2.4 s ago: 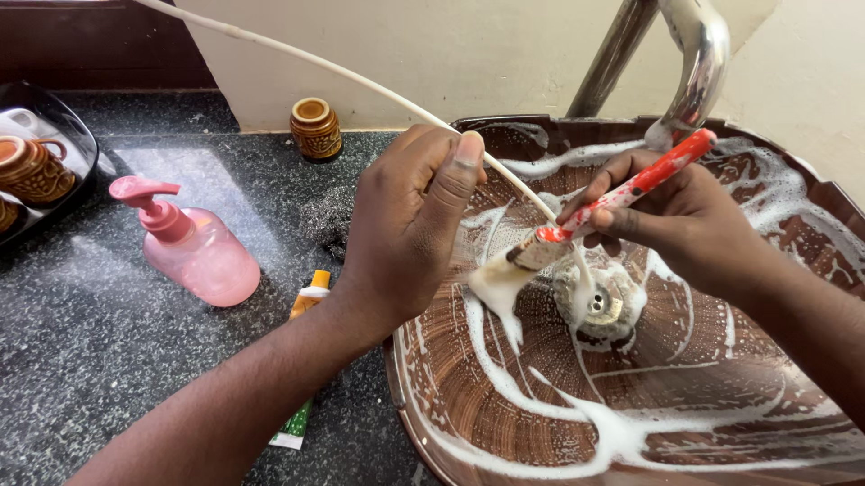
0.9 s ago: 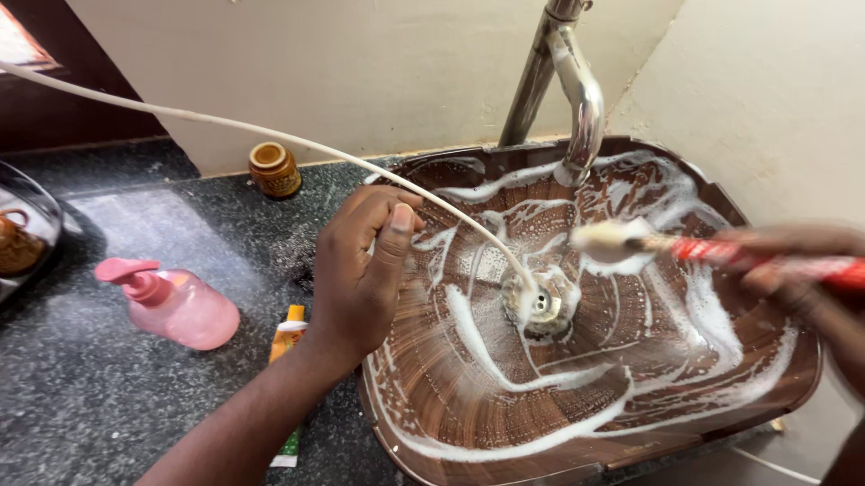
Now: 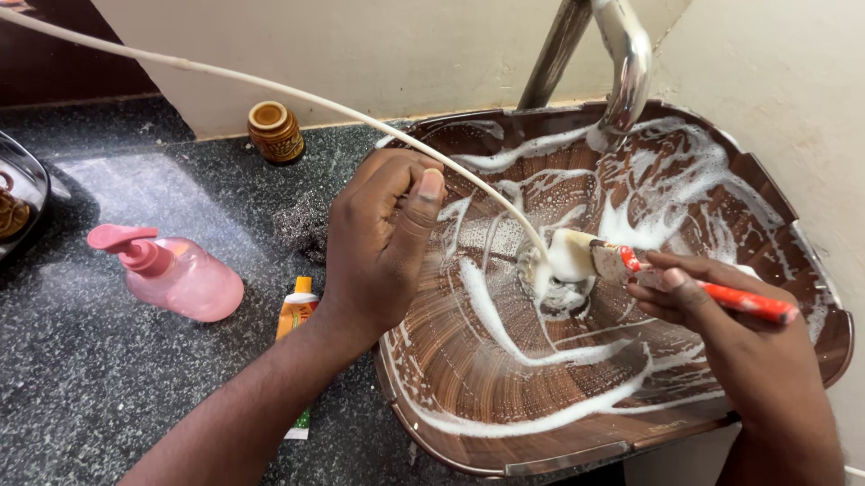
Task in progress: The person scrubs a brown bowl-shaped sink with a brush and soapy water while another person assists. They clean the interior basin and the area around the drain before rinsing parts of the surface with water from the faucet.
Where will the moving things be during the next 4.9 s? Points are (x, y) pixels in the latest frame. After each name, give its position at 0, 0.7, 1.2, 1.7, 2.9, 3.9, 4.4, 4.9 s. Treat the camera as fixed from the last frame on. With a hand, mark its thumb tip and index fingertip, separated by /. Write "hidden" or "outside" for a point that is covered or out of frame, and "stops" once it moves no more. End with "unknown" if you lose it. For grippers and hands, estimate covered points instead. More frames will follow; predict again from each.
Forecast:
red-handled paintbrush: (655, 274) (699, 311) (616, 286) (631, 306) (759, 244) (638, 277) (598, 225) (551, 229)
left hand: (432, 181)/(437, 188) (433, 185)/(431, 206) (436, 188)/(429, 209) (433, 189)/(428, 211) (440, 187)/(435, 206) (480, 216)/(456, 217) (589, 17)/outside outside
right hand: (670, 277)/(654, 263) (701, 310)/(696, 294) (631, 307)/(622, 270) (648, 328)/(632, 302) (766, 244)/(743, 252) (623, 313)/(609, 277) (616, 241)/(580, 234) (582, 236)/(560, 233)

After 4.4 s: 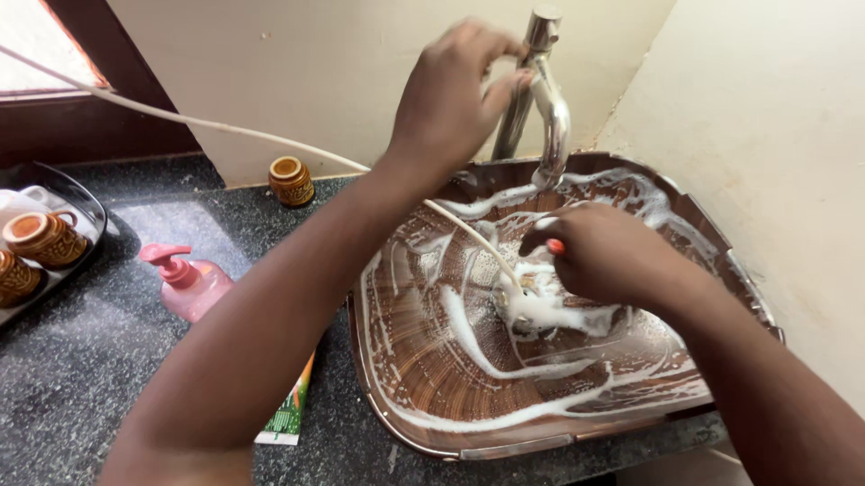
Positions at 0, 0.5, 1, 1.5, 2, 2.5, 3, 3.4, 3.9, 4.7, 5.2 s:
red-handled paintbrush: (554, 247) (519, 253) (565, 245) (560, 237) (519, 216) (510, 238) (480, 240) (470, 238) (454, 231) (446, 225) (445, 226)
left hand: (522, 81)/(516, 63) (560, 19)/(556, 32) (590, 13)/(566, 15) (592, 13)/(565, 21) (536, 55)/(511, 55) (485, 209)/(478, 204) (445, 206)/(450, 193) (443, 199)/(443, 193) (434, 184)/(435, 179) (419, 168)/(423, 162) (423, 169)/(426, 166)
right hand: (568, 260)/(540, 255) (545, 259)/(528, 257) (526, 247)/(514, 241) (515, 233)/(506, 219) (502, 230)/(504, 223) (538, 198)/(520, 197) (512, 194)/(520, 203) (592, 122)/(583, 141) (533, 58)/(550, 54) (543, 99)/(537, 119) (577, 164)/(538, 174)

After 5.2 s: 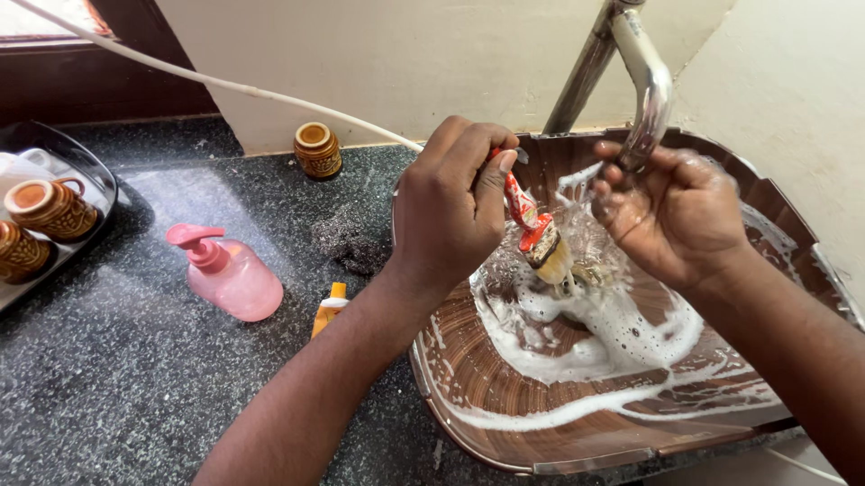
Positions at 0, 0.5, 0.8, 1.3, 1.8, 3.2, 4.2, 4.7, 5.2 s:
right hand: (659, 142)/(614, 153) (623, 152)/(638, 168) (664, 137)/(648, 157) (671, 45)/(663, 73) (609, 166)/(597, 182) (622, 17)/(622, 20) (605, 177)/(597, 176) (669, 135)/(673, 143) (643, 22)/(636, 34)

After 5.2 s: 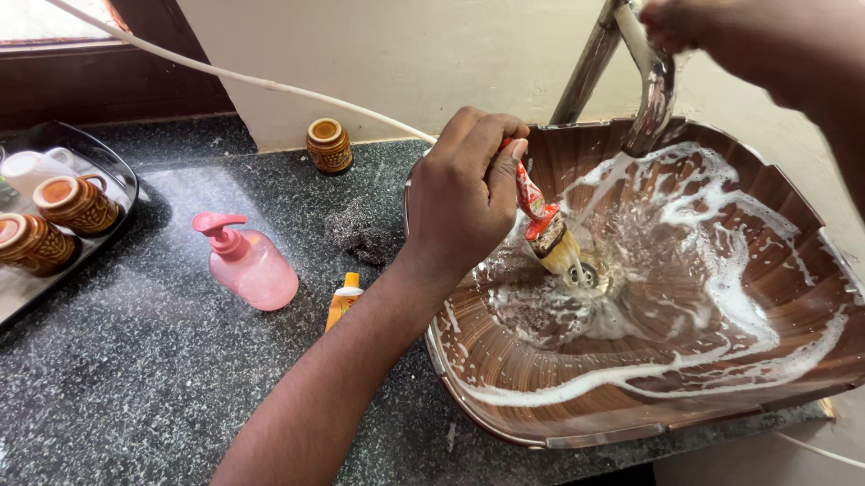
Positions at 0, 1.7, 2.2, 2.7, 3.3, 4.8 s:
red-handled paintbrush: (535, 208) (726, 154) (725, 160) (711, 189) (749, 221) (534, 197)
thin white hose: (333, 101) (333, 101) (333, 101) (333, 101) (333, 101) (351, 102)
left hand: (515, 140)/(520, 134) (722, 22)/(661, 11) (641, 36)/(612, 43) (591, 92)/(581, 72) (556, 154)/(524, 141) (471, 86)/(478, 123)
right hand: (655, 13)/(648, 25) (733, 140)/(720, 139) (725, 144)/(723, 142) (711, 179)/(708, 171) (749, 201)/(738, 196) (538, 199)/(536, 190)

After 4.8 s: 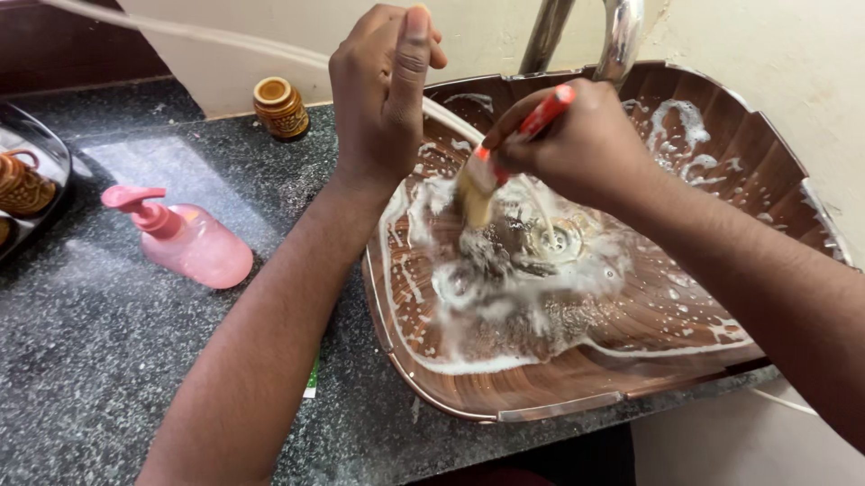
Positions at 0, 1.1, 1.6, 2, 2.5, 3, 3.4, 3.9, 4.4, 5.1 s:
red-handled paintbrush: (503, 153) (531, 177) (636, 265) (524, 195) (695, 219) (632, 186) (568, 299) (719, 186) (692, 221) (573, 288)
thin white hose: (311, 59) (318, 118) (325, 77) (498, 105) (335, 63) (336, 69) (342, 82) (339, 79) (344, 79) (335, 73)
left hand: (417, 17)/(435, 69) (460, 59)/(452, 85) (468, 76)/(453, 94) (461, 80)/(448, 94) (464, 77)/(447, 96) (462, 80)/(452, 97) (466, 87)/(458, 99) (470, 80)/(450, 102) (471, 76)/(455, 93) (456, 81)/(447, 99)
right hand: (507, 154)/(505, 145) (546, 195)/(541, 190) (640, 287)/(637, 283) (521, 211)/(509, 204) (685, 228)/(680, 217) (648, 213)/(619, 189) (592, 323)/(596, 326) (706, 214)/(719, 217) (693, 243)/(698, 243) (599, 304)/(612, 305)

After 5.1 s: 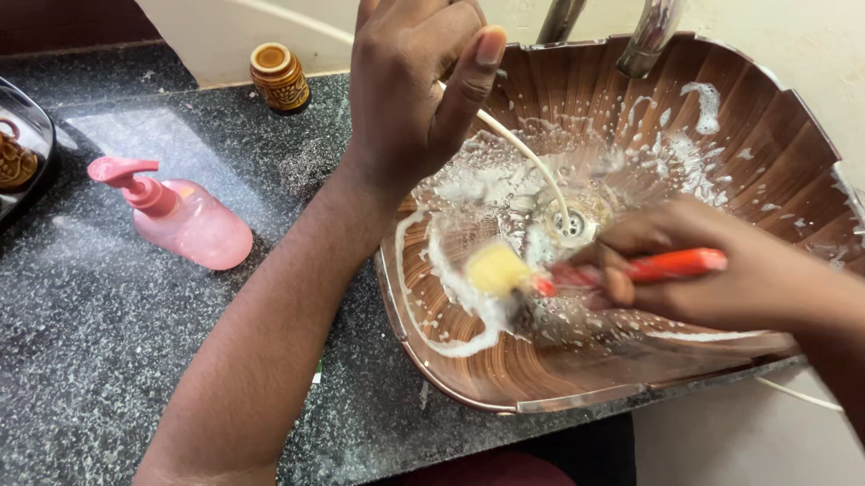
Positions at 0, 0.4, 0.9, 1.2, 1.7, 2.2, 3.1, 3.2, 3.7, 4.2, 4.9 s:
red-handled paintbrush: (588, 274) (646, 162) (682, 287) (557, 195) (676, 172) (697, 301) (689, 188) (613, 188) (622, 300) (682, 307) (706, 305)
thin white hose: (341, 36) (453, 77) (448, 81) (518, 62) (452, 80) (449, 77) (447, 80) (446, 83) (444, 84) (442, 92) (439, 91)
right hand: (614, 291)/(628, 293) (653, 185)/(654, 190) (685, 300)/(721, 295) (574, 222)/(555, 210) (671, 192)/(677, 189) (716, 334)/(689, 317) (683, 223)/(683, 220) (628, 216)/(640, 215) (644, 296)/(598, 284) (618, 288)/(603, 283) (713, 330)/(701, 309)

